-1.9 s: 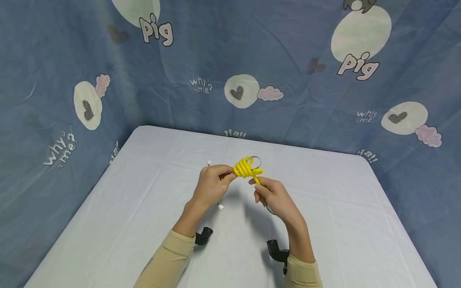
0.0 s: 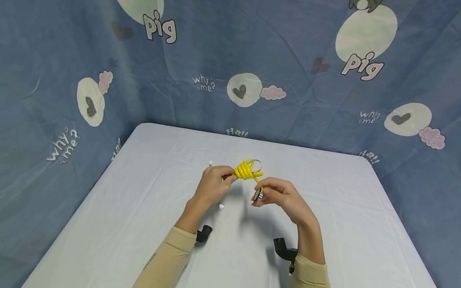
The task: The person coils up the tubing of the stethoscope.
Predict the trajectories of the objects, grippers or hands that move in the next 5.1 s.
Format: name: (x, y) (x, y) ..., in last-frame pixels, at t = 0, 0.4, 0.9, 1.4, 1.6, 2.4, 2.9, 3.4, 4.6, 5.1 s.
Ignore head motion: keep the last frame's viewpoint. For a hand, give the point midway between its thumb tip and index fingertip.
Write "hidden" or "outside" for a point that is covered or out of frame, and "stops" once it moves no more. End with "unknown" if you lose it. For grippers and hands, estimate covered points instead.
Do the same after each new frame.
stethoscope with yellow tubing: (244, 171) (248, 173) (252, 174) (253, 172) (253, 172) (255, 174) stops
left hand: (231, 176) (234, 179) (238, 181) (240, 177) (239, 177) (240, 179) stops
right hand: (252, 190) (254, 186) (256, 178) (261, 178) stops

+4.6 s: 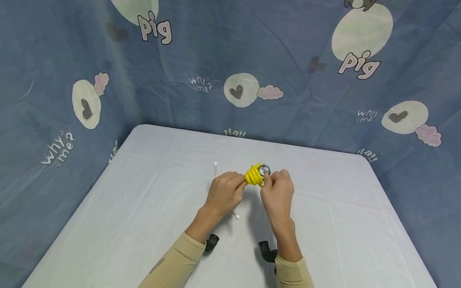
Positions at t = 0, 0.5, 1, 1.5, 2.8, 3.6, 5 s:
stethoscope with yellow tubing: (254, 176) (254, 176) (254, 176) (254, 177) (260, 183) (257, 182) (251, 185)
right hand: (258, 180) (259, 180) (258, 180) (263, 171) (266, 176) (262, 174) (256, 180)

